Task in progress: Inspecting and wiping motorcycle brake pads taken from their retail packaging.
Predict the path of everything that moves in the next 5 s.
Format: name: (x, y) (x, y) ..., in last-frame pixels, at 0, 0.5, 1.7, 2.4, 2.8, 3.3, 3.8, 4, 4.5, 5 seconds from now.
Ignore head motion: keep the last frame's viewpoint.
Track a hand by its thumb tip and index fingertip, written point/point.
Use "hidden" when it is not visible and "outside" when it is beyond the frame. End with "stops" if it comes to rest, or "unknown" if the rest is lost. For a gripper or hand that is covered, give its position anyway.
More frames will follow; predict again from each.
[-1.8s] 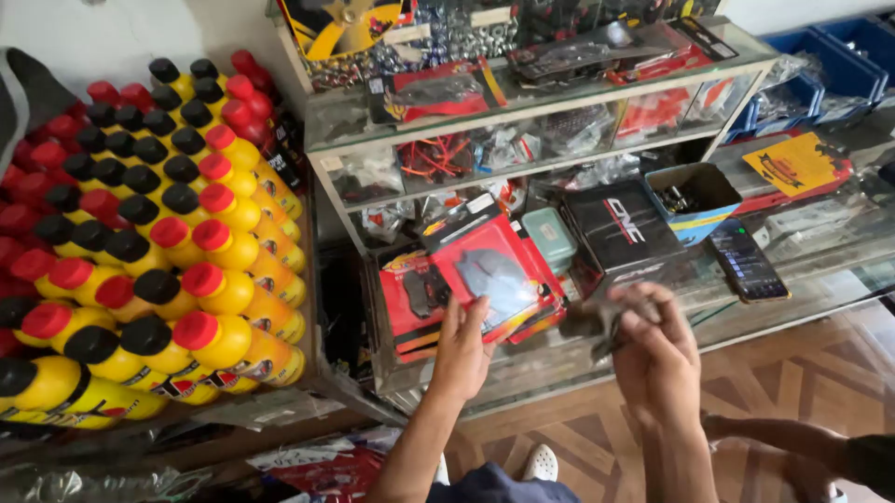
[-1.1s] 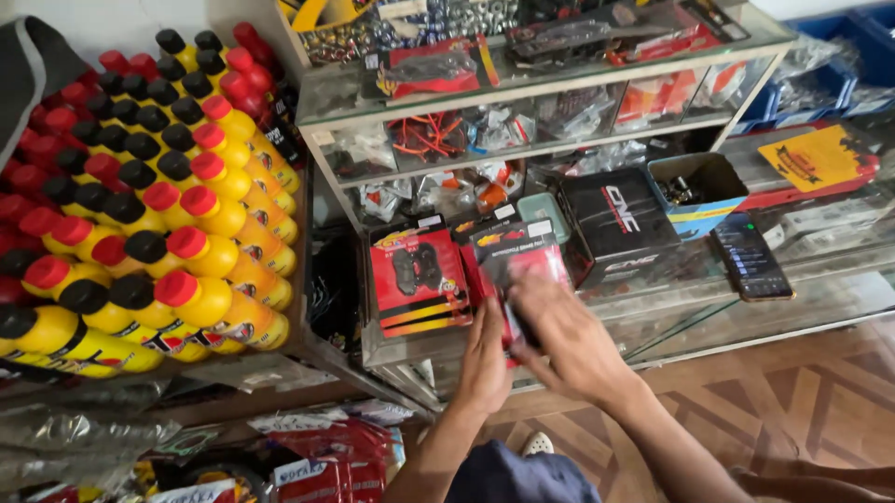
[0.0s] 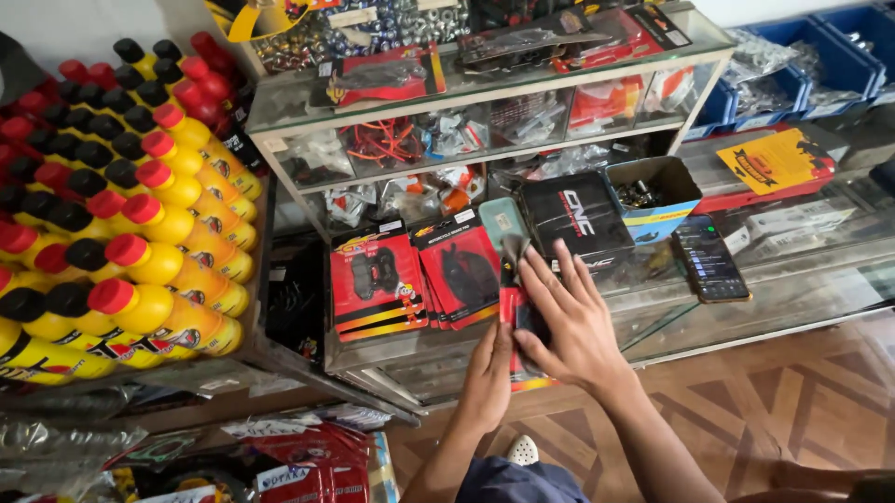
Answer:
red brake pad blister pack: (520, 321) (473, 339) (470, 388) (453, 367) (475, 345) (488, 318) (489, 293) (502, 289) (508, 306) (510, 311)
small dark wiping cloth: (517, 254) (470, 278) (380, 460) (469, 383) (485, 400) (530, 375) (504, 268) (495, 286) (506, 286) (517, 287)
left hand: (505, 331)/(526, 318) (441, 340)/(468, 333) (389, 357)/(448, 384) (412, 356)/(440, 353) (423, 347)/(457, 333) (445, 329)/(470, 309) (460, 316)/(486, 297) (462, 317)/(484, 299) (472, 322)/(490, 296) (539, 356)/(500, 275)
right hand: (515, 332)/(524, 261) (470, 343)/(477, 281) (366, 484)/(359, 469) (468, 403)/(462, 381) (478, 434)/(469, 418) (535, 386)/(535, 373) (478, 357)/(495, 281) (492, 381)/(481, 308) (537, 306)/(535, 256) (538, 389)/(530, 320)

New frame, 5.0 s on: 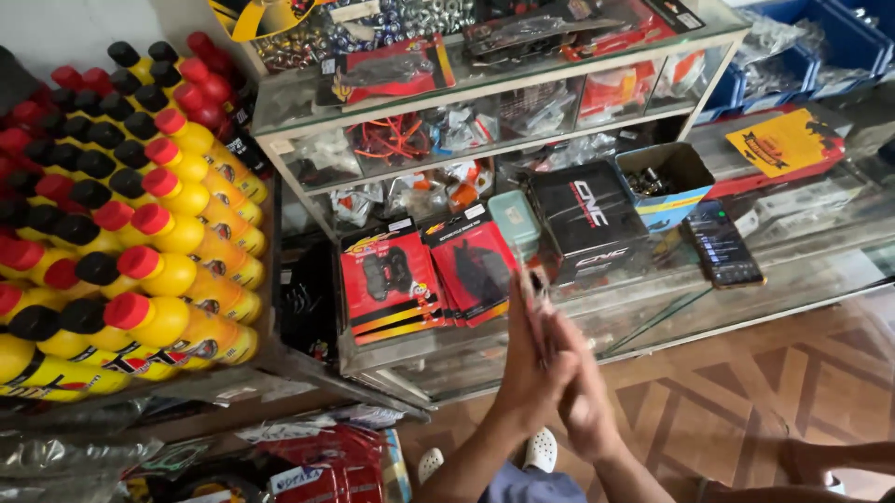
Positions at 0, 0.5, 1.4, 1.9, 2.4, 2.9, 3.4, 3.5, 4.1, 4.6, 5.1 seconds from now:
red brake pad blister pack: (534, 310) (495, 316) (488, 231) outside outside outside hidden hidden hidden hidden hidden
red brake pad blister pack: (473, 265) (473, 265) (473, 265) (473, 265) (473, 265) (473, 265) (473, 265) (473, 265) (473, 265) (493, 255) (498, 264)
small dark wiping cloth: (540, 285) (463, 312) (558, 300) (551, 63) (546, 38) hidden hidden hidden hidden hidden (578, 277)
left hand: (569, 356)/(521, 274) (455, 342)/(489, 309) (546, 239)/(427, 164) outside outside outside outside (461, 51)/outside (474, 274)/(464, 236) (469, 296)/(461, 264) (479, 267)/(464, 252)
right hand: (572, 390)/(553, 318) (464, 459)/(450, 356) (533, 305)/(542, 252) outside outside outside (465, 48)/(486, 22) (483, 96)/(493, 67) (485, 266)/(526, 240) (527, 263)/(536, 247) (568, 253)/(570, 231)

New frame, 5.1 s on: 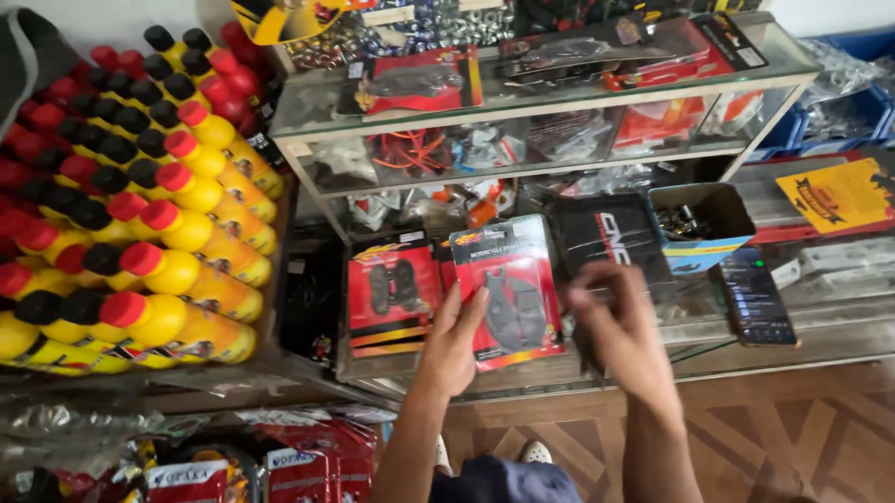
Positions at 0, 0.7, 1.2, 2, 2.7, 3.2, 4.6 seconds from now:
red brake pad blister pack: (508, 292) (472, 352) (491, 373) (475, 297) (494, 296) (504, 299) (538, 296)
small dark wiping cloth: (587, 328) (468, 303) (432, 321) (534, 343) (466, 385) (463, 334) (578, 352)
left hand: (485, 298)/(473, 276) (440, 375)/(437, 322) (463, 377)/(475, 347) (451, 316)/(451, 284) (431, 321)/(473, 292) (413, 326)/(443, 295) (553, 355)/(497, 276)
right hand: (580, 301)/(586, 276) (476, 303)/(477, 288) (450, 341)/(433, 321) (521, 367)/(521, 346) (466, 391)/(467, 376) (453, 363)/(452, 346) (565, 363)/(581, 328)

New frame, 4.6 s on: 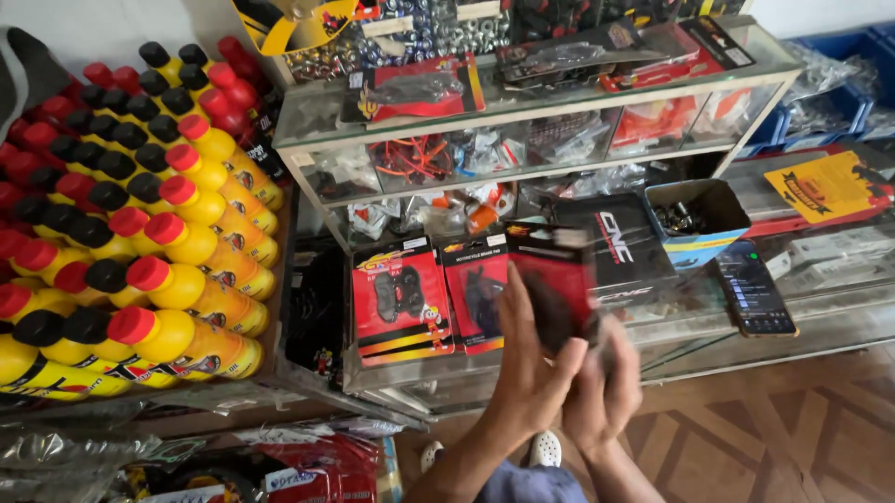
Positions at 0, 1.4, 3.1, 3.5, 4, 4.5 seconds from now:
red brake pad blister pack: (551, 291) (510, 343) outside outside hidden hidden
small dark wiping cloth: (598, 342) hidden (562, 39) (525, 22) (557, 103) hidden
left hand: (580, 344)/(516, 270) (494, 335)/(539, 283) outside outside unknown
right hand: (586, 354)/(600, 318) (512, 378)/(498, 269) outside outside (548, 116)/(543, 114) (489, 322)/(536, 325)

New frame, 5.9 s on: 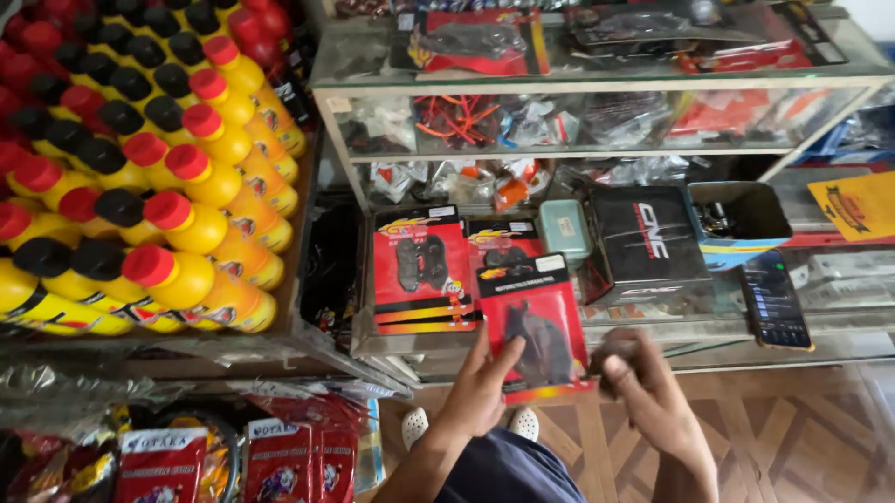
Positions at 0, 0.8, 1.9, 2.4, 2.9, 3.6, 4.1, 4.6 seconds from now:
red brake pad blister pack: (533, 330) (560, 337) (547, 346) (591, 379) (599, 353) (577, 353) (568, 366) (543, 323)
small dark wiping cloth: (604, 366) (609, 294) (601, 305) (578, 322) (583, 412) (634, 323) (549, 308) (560, 360)
left hand: (518, 345)/(524, 312) (551, 352)/(550, 311) (542, 357)/(547, 325) (525, 314)/(582, 319) (579, 357)/(586, 326) (566, 368)/(564, 317) (545, 355)/(553, 319) (517, 316)/(514, 289)
right hand: (615, 367)/(605, 349) (612, 320)/(607, 296) (612, 328)/(597, 313) (578, 346)/(572, 340) (602, 449)/(588, 442) (631, 352)/(632, 335) (561, 342)/(552, 320) (562, 418)/(559, 377)

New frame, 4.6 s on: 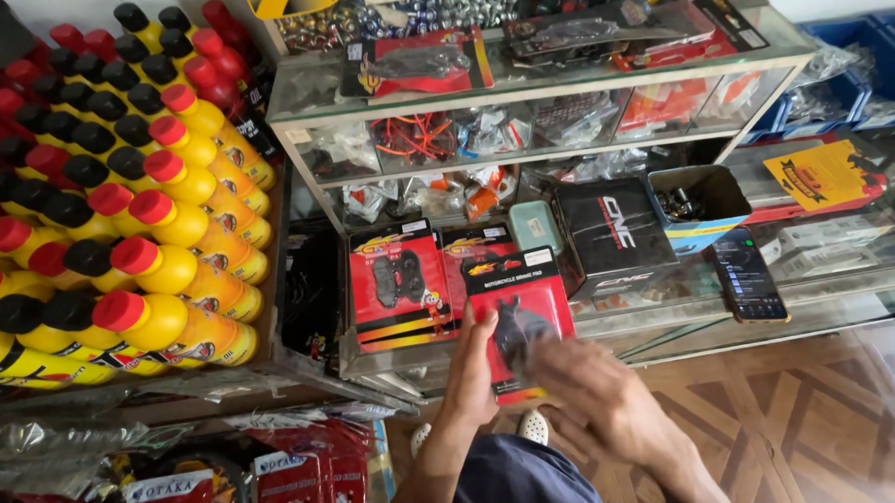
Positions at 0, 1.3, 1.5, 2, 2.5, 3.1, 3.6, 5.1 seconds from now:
red brake pad blister pack: (519, 324) (522, 326) (534, 348) (522, 323) (579, 285) (538, 289) (531, 314) hidden
small dark wiping cloth: (531, 358) (565, 333) (556, 277) (533, 353) hidden hidden (544, 266) hidden
left hand: (489, 320)/(487, 294) (502, 320)/(510, 302) (522, 333)/(527, 317) (490, 306)/(494, 281) (596, 327)/(526, 250) (474, 314)/(528, 270) (509, 327)/(538, 278) unknown
right hand: (539, 414)/(531, 374) (579, 369)/(568, 313) (553, 331)/(556, 276) (560, 388)/(543, 369) (591, 351)/(597, 309) (519, 404)/(507, 289) (535, 415)/(535, 303) outside

